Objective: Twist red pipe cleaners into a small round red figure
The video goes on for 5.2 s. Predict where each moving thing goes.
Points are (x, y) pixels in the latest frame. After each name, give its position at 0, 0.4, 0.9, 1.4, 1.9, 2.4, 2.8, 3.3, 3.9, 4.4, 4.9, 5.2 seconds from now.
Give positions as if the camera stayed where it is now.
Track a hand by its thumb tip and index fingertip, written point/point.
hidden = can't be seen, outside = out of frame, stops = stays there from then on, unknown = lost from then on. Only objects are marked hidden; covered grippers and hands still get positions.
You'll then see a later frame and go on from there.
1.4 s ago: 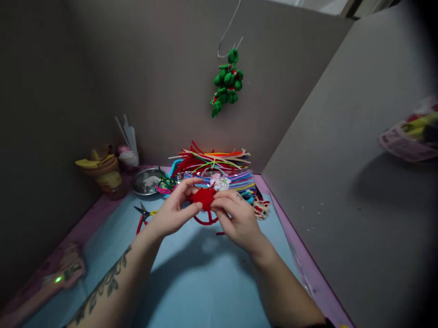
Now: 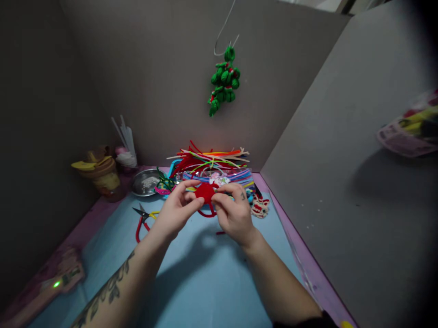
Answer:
round red pipe cleaner figure with a long tail: (205, 195) (205, 194) (205, 191) (203, 195) (200, 197) (198, 192) (198, 189) stops
left hand: (206, 198)/(200, 185) (204, 197)/(199, 185) (198, 193)/(197, 182) (193, 189)/(187, 172) (206, 204)/(200, 182) (205, 198)/(190, 174) (205, 196)/(184, 175) (207, 197)/(184, 177) (208, 197)/(179, 172) (208, 197)/(180, 170) (209, 198)/(183, 170) (208, 197)/(188, 177)
right hand: (218, 200)/(210, 200) (217, 199)/(210, 200) (216, 198)/(209, 199) (220, 203)/(207, 205) (216, 203)/(206, 207) (212, 202)/(209, 198) (207, 204)/(205, 198) (212, 203)/(208, 199) (213, 196)/(211, 197) stops

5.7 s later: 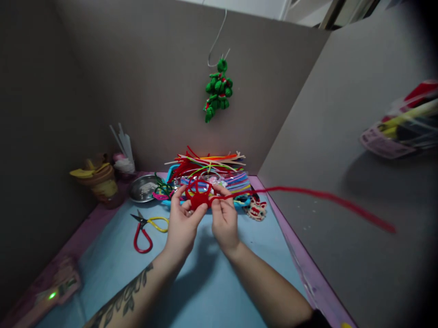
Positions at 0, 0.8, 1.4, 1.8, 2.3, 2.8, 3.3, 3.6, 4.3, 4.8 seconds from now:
left hand: (207, 202)/(187, 187) (202, 200)/(185, 186) (211, 207)/(189, 185) (206, 201)/(188, 186) (206, 201)/(194, 186) (204, 201)/(197, 195) (207, 201)/(194, 190) (207, 201)/(192, 188) (201, 198)/(186, 186) (201, 197)/(186, 181)
right hand: (215, 200)/(204, 201) (210, 206)/(205, 201) (208, 193)/(209, 203) (203, 203)/(203, 200) (206, 197)/(207, 197) (202, 203)/(203, 200) (202, 202)/(205, 202) (205, 199)/(205, 203) stops

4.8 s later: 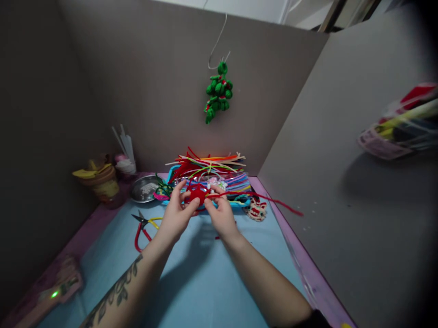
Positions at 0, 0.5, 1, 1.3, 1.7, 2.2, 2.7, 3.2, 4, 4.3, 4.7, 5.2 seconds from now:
round red pipe cleaner figure with a long tail: (197, 196) (210, 187) (197, 193) (198, 194) (198, 194) (200, 200) (198, 201) (198, 202) (201, 202) (196, 195) (190, 190) (193, 191)
left hand: (201, 197)/(187, 182) (203, 201)/(189, 190) (204, 199)/(189, 187) (203, 198)/(190, 186) (208, 202)/(191, 186) (208, 206)/(196, 190) (200, 208)/(195, 190) (202, 212)/(197, 189) (207, 212)/(202, 191) (201, 203)/(192, 184) (195, 195)/(184, 180) (197, 196)/(185, 183)
right hand: (206, 198)/(204, 199) (218, 194)/(215, 193) (205, 200)/(204, 199) (208, 197)/(208, 197) (208, 197)/(209, 197) (243, 179)/(241, 180) (242, 186)/(232, 180) (219, 203)/(215, 206) (217, 203)/(210, 206) (229, 193)/(223, 191) (226, 198)/(225, 184) (200, 209)/(202, 219)

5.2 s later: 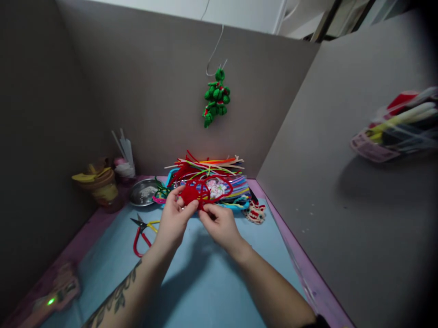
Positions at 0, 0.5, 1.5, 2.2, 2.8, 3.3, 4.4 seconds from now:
round red pipe cleaner figure with a long tail: (192, 194) (183, 191) (200, 201) (187, 193) (193, 195) (198, 198) (198, 198)
left hand: (196, 200)/(184, 187) (188, 194)/(175, 183) (207, 209)/(197, 191) (194, 197)/(182, 188) (199, 201)/(185, 188) (206, 206)/(193, 190) (206, 207)/(192, 190)
right hand: (200, 212)/(202, 222) (207, 244)/(203, 227) (215, 207)/(210, 205) (201, 230)/(194, 236) (216, 202)/(216, 201) (214, 202)/(208, 195) (209, 202)/(209, 202)

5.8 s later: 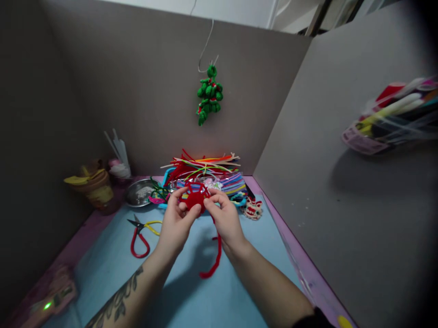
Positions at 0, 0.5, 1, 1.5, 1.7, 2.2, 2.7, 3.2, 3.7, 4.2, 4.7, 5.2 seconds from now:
round red pipe cleaner figure with a long tail: (196, 198) (196, 201) (194, 201) (194, 201) (195, 200) (189, 199) (185, 196) (183, 194) (184, 193) (187, 194) (192, 196) (190, 197)
left hand: (201, 204)/(188, 189) (201, 202)/(189, 190) (202, 204)/(188, 191) (201, 205)/(190, 193) (202, 205)/(191, 192) (197, 200)/(188, 192) (192, 197)/(182, 188) (190, 196)/(176, 184) (191, 198)/(177, 185) (192, 199)/(180, 185) (195, 200)/(187, 186) (195, 201)/(187, 188)
right hand: (204, 199)/(206, 205) (203, 199)/(204, 204) (201, 201)/(203, 205) (209, 205)/(200, 198) (209, 205)/(201, 202) (212, 210)/(200, 205) (203, 213)/(189, 208) (208, 202)/(204, 200) (205, 199)/(198, 200) (194, 209)/(194, 200) (208, 204)/(200, 200) (205, 209)/(196, 202)

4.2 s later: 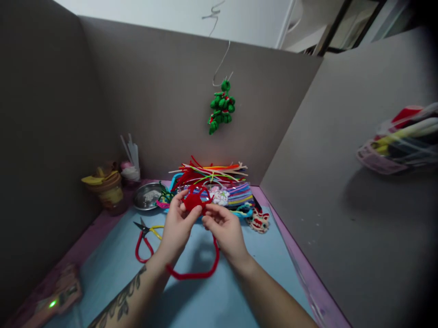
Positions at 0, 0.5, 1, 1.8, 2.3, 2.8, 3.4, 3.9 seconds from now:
round red pipe cleaner figure with a long tail: (196, 200) (201, 203) (199, 204) (200, 206) (199, 203) (200, 208) (200, 210) (205, 201)
left hand: (201, 206)/(190, 191) (205, 208)/(196, 192) (204, 209)/(196, 194) (206, 214)/(201, 198) (205, 210)/(196, 194) (208, 216)/(199, 193) (200, 207)/(190, 188) (193, 202)/(183, 184)
right hand: (203, 216)/(203, 207) (217, 212)/(209, 207) (214, 218)/(205, 209) (211, 211)/(208, 215) (208, 212)/(206, 214) (214, 211)/(210, 216) (211, 213)/(209, 209) (210, 210)/(212, 213)

